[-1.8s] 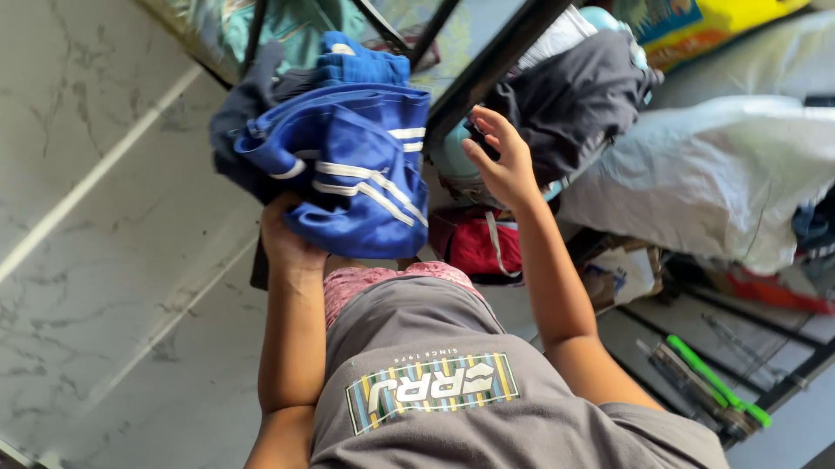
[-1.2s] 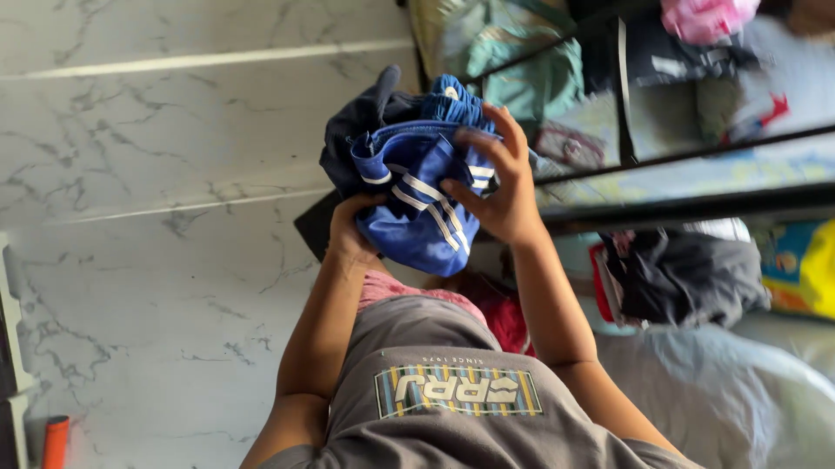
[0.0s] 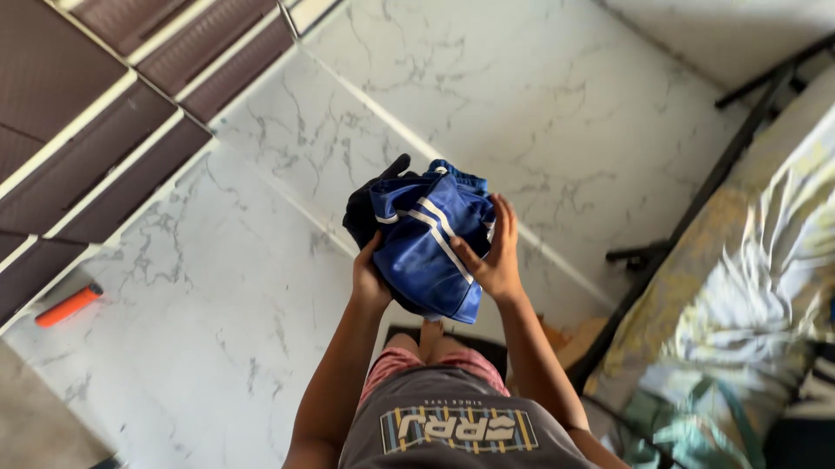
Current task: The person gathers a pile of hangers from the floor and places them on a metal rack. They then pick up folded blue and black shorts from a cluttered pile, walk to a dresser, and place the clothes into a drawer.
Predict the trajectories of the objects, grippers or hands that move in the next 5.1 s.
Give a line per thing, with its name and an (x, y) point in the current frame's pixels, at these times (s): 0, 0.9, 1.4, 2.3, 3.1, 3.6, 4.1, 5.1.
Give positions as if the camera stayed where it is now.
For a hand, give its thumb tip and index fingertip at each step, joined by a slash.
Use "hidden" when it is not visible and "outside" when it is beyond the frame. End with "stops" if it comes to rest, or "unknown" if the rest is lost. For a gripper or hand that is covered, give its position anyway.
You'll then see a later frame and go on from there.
blue shorts with white stripes: (431, 241) outside outside outside outside outside outside outside
dark ribbed shorts: (364, 211) outside outside outside outside outside outside outside
left hand: (375, 234)/(396, 223) outside outside outside outside outside outside outside
right hand: (452, 240)/(498, 195) outside outside outside outside outside outside outside

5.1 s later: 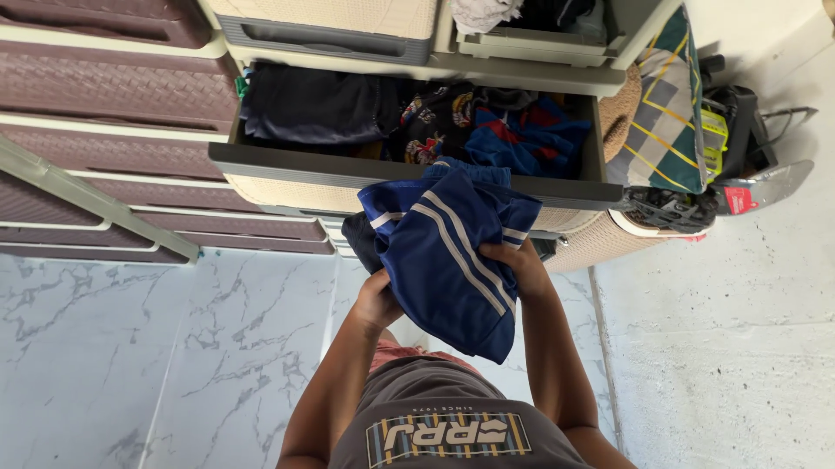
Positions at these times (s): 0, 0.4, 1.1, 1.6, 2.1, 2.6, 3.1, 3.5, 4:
blue shorts with white stripes: (450, 254) (393, 248) (396, 177) (323, 241) (294, 247) (336, 182) (342, 149) (184, 208) (59, 214)
dark ribbed shorts: (361, 238) (312, 242) (317, 152) (385, 262) (359, 258) (265, 171) (256, 134) (67, 211) outside
cream drawer with gray trim: (411, 186) (430, 192) (454, 132) (434, 132) (433, 131) (447, 139) (464, 130) (414, 129) (414, 129)
left hand: (392, 265)/(422, 257) (349, 234)/(353, 219) (357, 160)/(369, 153) (323, 202)/(340, 187) (273, 206)/(289, 188) (303, 156)/(297, 144) (297, 138)/(285, 117) (109, 210)/(119, 198) outside/(5, 206)
right hand: (486, 249)/(477, 225) (458, 244)/(462, 204) (470, 143)/(478, 125) (339, 109)/(343, 87) (329, 87)/(342, 81) (391, 182)/(387, 162) (365, 153)/(372, 121) (263, 179)/(258, 179) (110, 164)/(103, 163)

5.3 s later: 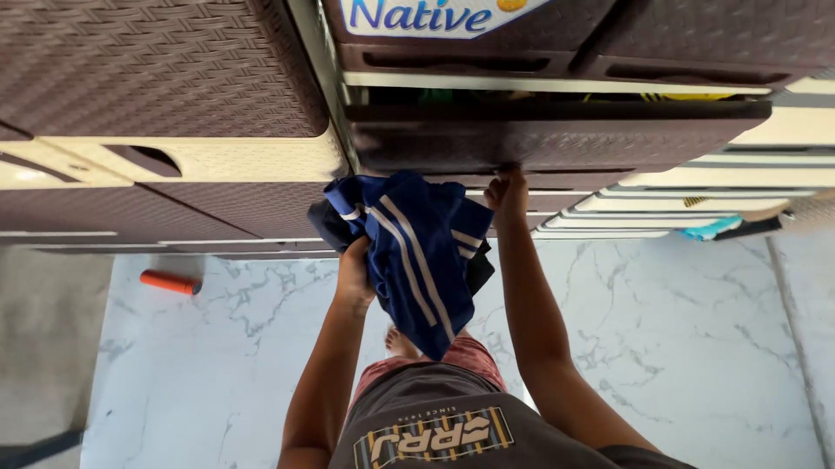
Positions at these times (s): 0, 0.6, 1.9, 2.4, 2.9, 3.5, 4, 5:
blue shorts with white stripes: (415, 258) (412, 250) (401, 278) (401, 280) (403, 274) (416, 276) (427, 268) (442, 315)
dark ribbed shorts: (329, 224) (329, 211) (324, 257) (326, 254) (331, 250) (346, 259) (369, 268) (378, 313)
brown woven-pattern drawer: (555, 182) (555, 182) (504, 190) (509, 214) (507, 201) (494, 170) stops
brown woven-pattern drawer: (548, 202) (548, 202) (548, 202) (548, 202) (548, 202) (548, 202) (473, 194) (486, 260)
left hand: (372, 240)/(381, 225) (371, 233)/(378, 217) (363, 271)/(363, 255) (364, 272)/(366, 259) (369, 267)/(368, 254) (379, 272)/(380, 264) (399, 272)/(400, 267) (412, 320)/(417, 313)
right hand: (506, 174)/(506, 183) (464, 180)/(563, 161) (494, 197)/(482, 188) (494, 225)/(487, 221) (461, 214)/(534, 209) (497, 205)/(511, 211) (486, 209)/(465, 208) (478, 267)/(463, 273)

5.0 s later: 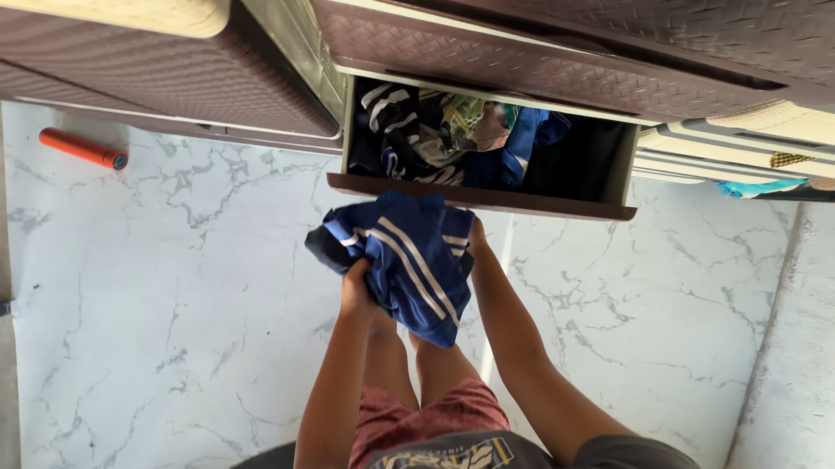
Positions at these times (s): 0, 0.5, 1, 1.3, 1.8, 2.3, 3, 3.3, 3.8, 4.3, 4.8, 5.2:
blue shorts with white stripes: (411, 263) (440, 252) (618, 212) (658, 165) (560, 158) (559, 153) (567, 154) (557, 148) (557, 148) hidden hidden hidden
dark ribbed shorts: (326, 248) (351, 244) (432, 238) (410, 237) (414, 233) (404, 241) (424, 240) (409, 256) (422, 243) (431, 139) (388, 175) (375, 169)
brown woven-pattern drawer: (483, 198) (502, 200) (502, 200) (502, 200) (502, 200) (502, 200) (502, 200) (502, 200) (489, 188) (517, 107) (486, 113) (496, 109)
left hand: (370, 263)/(379, 252) (411, 262)/(402, 230) (395, 228)/(404, 215) (369, 228)/(378, 213) (357, 229)/(375, 208) (364, 239)/(374, 223) (399, 230)/(402, 226) (404, 237)/(391, 229) (401, 224)/(395, 222) (424, 117)/(415, 117) (373, 168)/(375, 145) (355, 165)/(358, 139)
right hand: (471, 200)/(450, 203) (462, 258)/(485, 221) (654, 214)/(671, 184) (672, 163)/(676, 138) (523, 169)/(551, 133) (531, 160)/(562, 138) (527, 152)/(542, 134) (551, 171)/(574, 155) (514, 218)/(495, 199) (514, 109)/(511, 90) (397, 148)/(404, 140) (463, 111)/(442, 113)

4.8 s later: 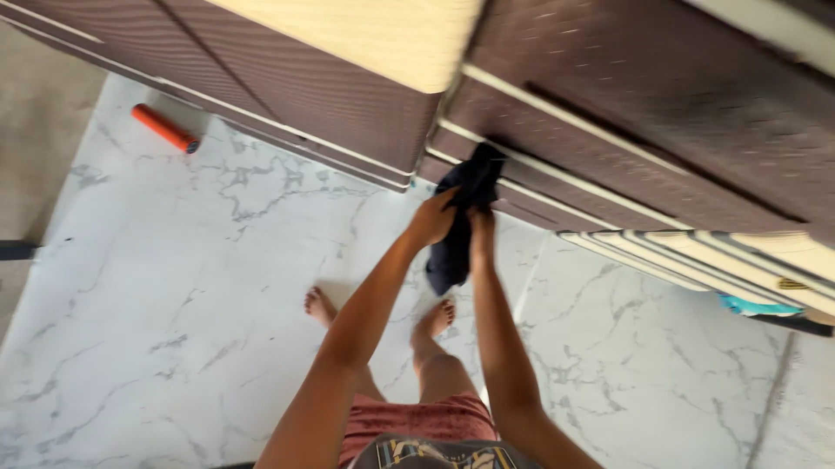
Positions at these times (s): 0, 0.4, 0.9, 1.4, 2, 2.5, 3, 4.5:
dark ribbed shorts: (459, 219) (445, 208) (481, 204) (476, 228) (417, 258) (359, 297) (99, 242) outside
brown woven-pattern drawer: (555, 189) (559, 187) (547, 185) (551, 203) (561, 189) (542, 201) stops
brown wardrobe door with cream band: hidden hidden hidden hidden hidden (119, 27) (119, 27) outside
left hand: (449, 210)/(453, 191) (435, 204)/(441, 183) (462, 196)/(461, 180) (443, 232)/(442, 214) (372, 268)/(372, 257) (322, 289)/(342, 266) (116, 216)/(149, 196) outside
right hand: (473, 199)/(477, 193) (527, 181)/(505, 178) (531, 180)/(524, 170) (505, 209)/(510, 190) (542, 180)/(534, 160) (416, 241)/(381, 234) (213, 188)/(211, 133) (77, 56)/outside

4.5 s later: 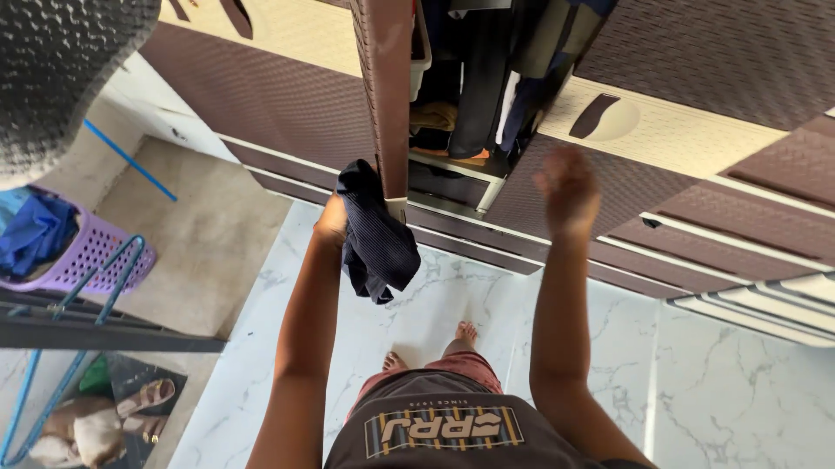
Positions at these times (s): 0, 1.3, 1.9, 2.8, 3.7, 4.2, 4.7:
dark ribbed shorts: (374, 237) (395, 243) (427, 145) outside (449, 11) (449, 11) hidden
brown wardrobe door with cream band: (388, 91) (294, 103) (294, 103) (294, 103) (294, 103) (298, 95) (362, 72)
bunch of hanging clothes: (522, 65) (522, 65) outside outside (469, 23) stops
left hand: (362, 178)/(376, 178) (370, 223)/(372, 210) (415, 128)/(416, 118) outside (429, 36)/(426, 14) (157, 51)/(59, 25) (324, 153)/(291, 128)
right hand: (592, 169)/(571, 146) (368, 137)/(367, 115) outside (439, 36)/outside (405, 87)/(405, 51) (261, 99)/(289, 22) (287, 136)/(340, 72)

